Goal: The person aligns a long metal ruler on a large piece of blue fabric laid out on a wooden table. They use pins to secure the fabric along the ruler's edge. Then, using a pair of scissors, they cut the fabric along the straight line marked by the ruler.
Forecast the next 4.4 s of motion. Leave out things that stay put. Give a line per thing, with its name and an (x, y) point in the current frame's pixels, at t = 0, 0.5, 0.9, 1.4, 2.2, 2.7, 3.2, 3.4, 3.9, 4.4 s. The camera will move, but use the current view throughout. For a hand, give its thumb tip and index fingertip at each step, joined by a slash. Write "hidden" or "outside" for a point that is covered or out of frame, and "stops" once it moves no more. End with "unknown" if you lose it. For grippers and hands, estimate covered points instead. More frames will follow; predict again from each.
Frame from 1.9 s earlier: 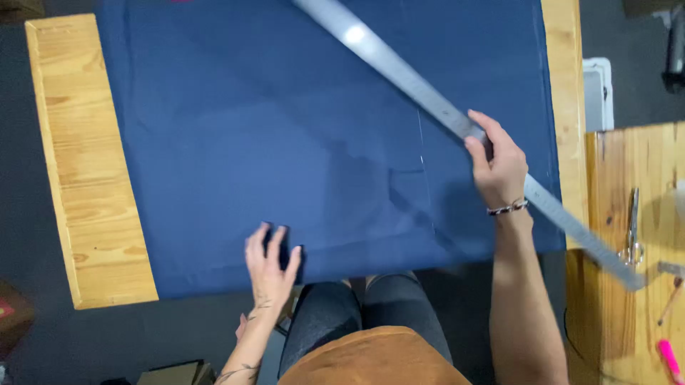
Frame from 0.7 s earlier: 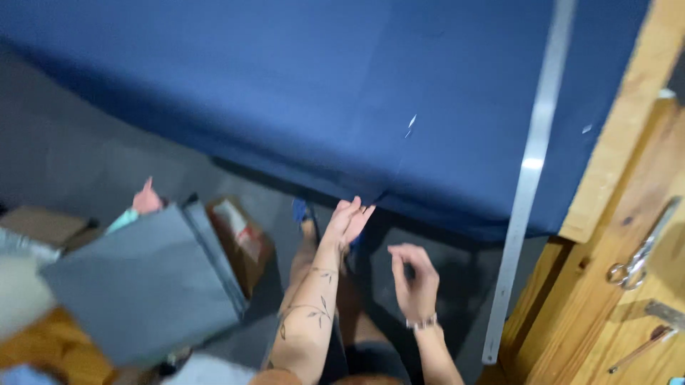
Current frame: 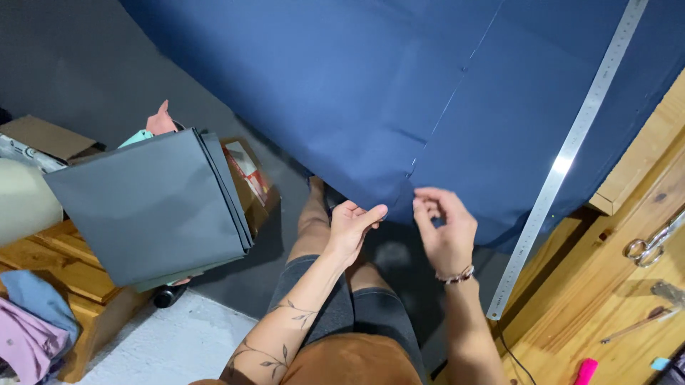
small sewing pin: (412, 167) (412, 167) (413, 161) (411, 166) (401, 171) (397, 168) (400, 167) (404, 169) (404, 166) (405, 171)
left hand: (384, 209)/(377, 202) (381, 214)/(376, 210) (393, 204)/(387, 192) (396, 188)/(385, 177) (395, 185)/(389, 179) (397, 183)/(391, 175) (390, 183)/(388, 179) (390, 183)/(389, 177) (390, 181)/(383, 160) (393, 176)/(387, 156)
right hand: (419, 202)/(418, 193) (417, 207)/(418, 200) (406, 173)/(419, 170) (402, 178)/(418, 176) (407, 160)/(405, 167) (411, 156)/(406, 165) (404, 158)/(409, 165) (403, 160)/(410, 165) (403, 157)/(413, 163) (404, 172)/(404, 156)

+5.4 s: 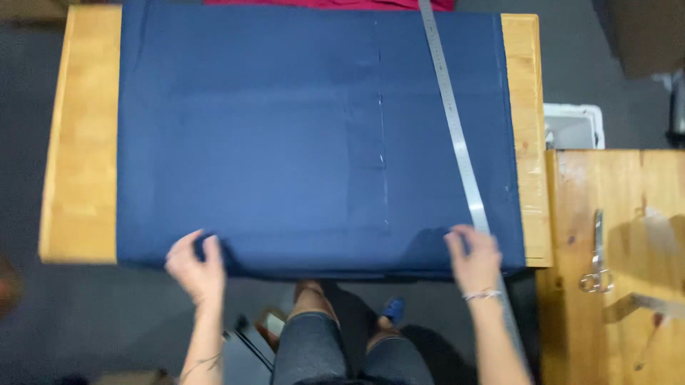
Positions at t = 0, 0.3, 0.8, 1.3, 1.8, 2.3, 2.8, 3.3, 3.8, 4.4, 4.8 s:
large blue fabric: (316, 139) (308, 143) (315, 144) (329, 166) stops
small sewing pin: (380, 99) (380, 99) (380, 99) (380, 99) (380, 99) (380, 99) (369, 28) (380, 64) (390, 107) (410, 132) (411, 136)
small sewing pin: (382, 160) (382, 160) (382, 160) (382, 160) (382, 160) (382, 160) (382, 160) (382, 160) (382, 160) (382, 160) (382, 102)
left hand: (209, 237)/(203, 233) (126, 206)/(112, 215) (127, 210)/(123, 215) (132, 242)/(129, 250) (330, 101)/(323, 72) (371, 67)/(363, 34) (368, 77)/(365, 28) (367, 76)/(365, 31) (369, 91)/(372, 63) (370, 104)/(376, 84) (372, 108)/(377, 83)
right hand: (450, 236)/(453, 230) (497, 189)/(520, 189) (509, 201)/(522, 205) (512, 224)/(522, 238) (392, 83)/(400, 86) (372, 30)/(380, 27) (369, 48)/(376, 40) (378, 78)/(382, 70) (390, 108)/(390, 105) (402, 130)/(412, 124) (378, 130)/(388, 124)

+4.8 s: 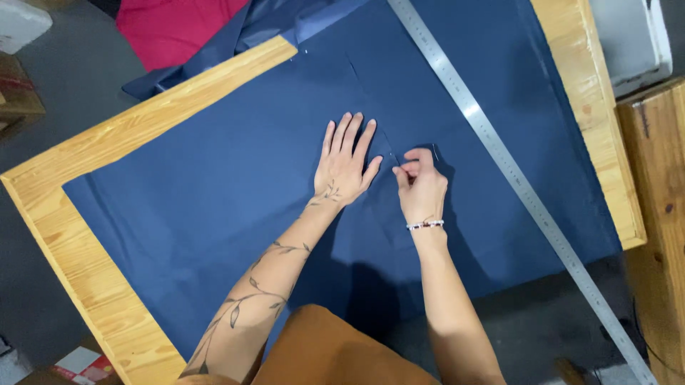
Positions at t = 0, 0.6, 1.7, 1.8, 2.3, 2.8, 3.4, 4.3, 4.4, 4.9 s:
large blue fabric: (348, 187) (348, 187) (348, 187) (348, 187) (348, 187) (348, 187) (348, 187) (338, 177) (337, 177) (343, 177)
small sewing pin: (395, 163) (400, 176) (393, 165) (394, 164) (393, 163) (392, 161) (393, 159) (382, 148) (384, 149) (398, 104)
left hand: (381, 155)/(374, 120) (394, 172)/(376, 119) (375, 164)/(377, 158) (377, 164)/(381, 158) (380, 161)/(383, 151) (374, 163)/(374, 146) (380, 176)/(376, 148) (377, 166)/(378, 152) (379, 168)/(380, 153) (410, 206)/(390, 161)
right hand: (395, 170)/(406, 160) (402, 187)/(402, 182) (397, 170)/(396, 167) (397, 171)/(396, 168) (396, 167)/(396, 165) (395, 167)/(396, 165) (398, 165)/(395, 163) (387, 152)/(412, 159) (388, 151)/(414, 155) (430, 156)/(438, 150)

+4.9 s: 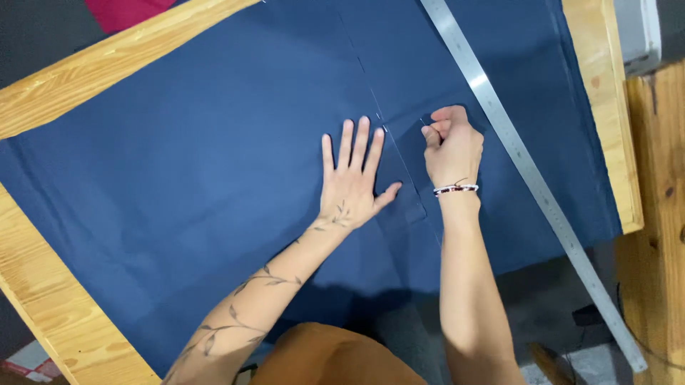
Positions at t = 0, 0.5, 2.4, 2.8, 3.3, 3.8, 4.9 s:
small sewing pin: hidden hidden (448, 221) (448, 221) (448, 221) (448, 221) (416, 197)
left hand: (402, 183)/(381, 129) (368, 178)/(348, 138) unknown
right hand: (426, 128)/(435, 121) (496, 234)/(498, 228) outside outside outside outside (422, 212)/(429, 205)

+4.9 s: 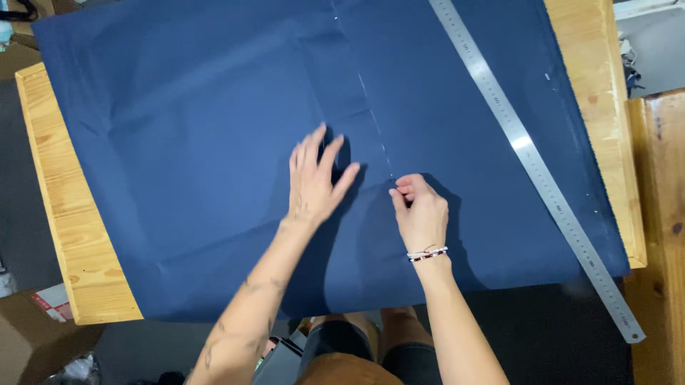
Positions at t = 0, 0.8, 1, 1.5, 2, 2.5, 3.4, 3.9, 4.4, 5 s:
large blue fabric: (326, 144) (331, 146) (333, 151) (327, 166) stops
small sewing pin: (392, 180) (393, 191) (396, 202) hidden hidden hidden (394, 182) (392, 176) stops
left hand: (357, 167)/(341, 139) (323, 29)/(344, 23) (327, 33)/(341, 22) (356, 180)/(333, 122) (386, 191)/(365, 130) (392, 186)/(369, 129) (372, 171)/(374, 161) (371, 168)/(373, 155) (370, 167)/(371, 153) (372, 183)/(364, 147)
right hand: (393, 193)/(400, 187) (396, 201)/(403, 186) (398, 206)/(404, 191) (512, 280)/(511, 278) (427, 308)/(427, 308) (468, 309)/(467, 306) (389, 183)/(393, 183) (387, 176)/(389, 177) stops

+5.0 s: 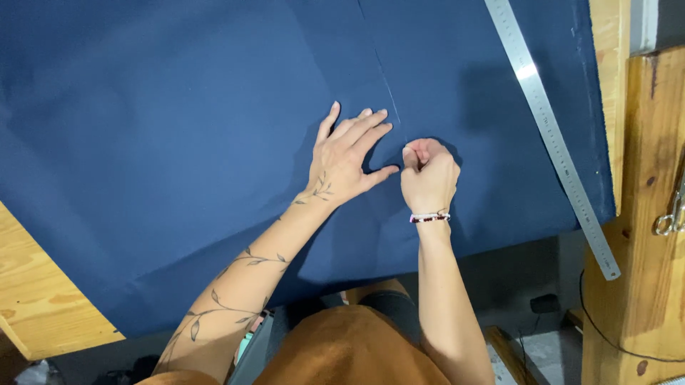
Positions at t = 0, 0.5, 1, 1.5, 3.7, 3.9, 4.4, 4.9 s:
long metal ruler: (544, 111) (544, 111) (544, 111) (529, 80) (272, 246) (332, 205) (345, 199) (360, 186)
large blue fabric: (305, 139) (316, 146) (321, 145) (291, 176) stops
small sewing pin: (405, 147) (406, 139) (397, 130) stops
left hand: (397, 166)/(390, 125) (395, 154)/(396, 130) (394, 149)/(396, 132) (388, 201)/(372, 161) (155, 280)/(107, 301) (165, 279)/(115, 298) (162, 272)/(103, 299) (160, 268)/(109, 290)
right hand: (409, 152)/(406, 153) (411, 147)/(408, 144) (400, 135)/(425, 135) (544, 133)/(577, 113) unknown

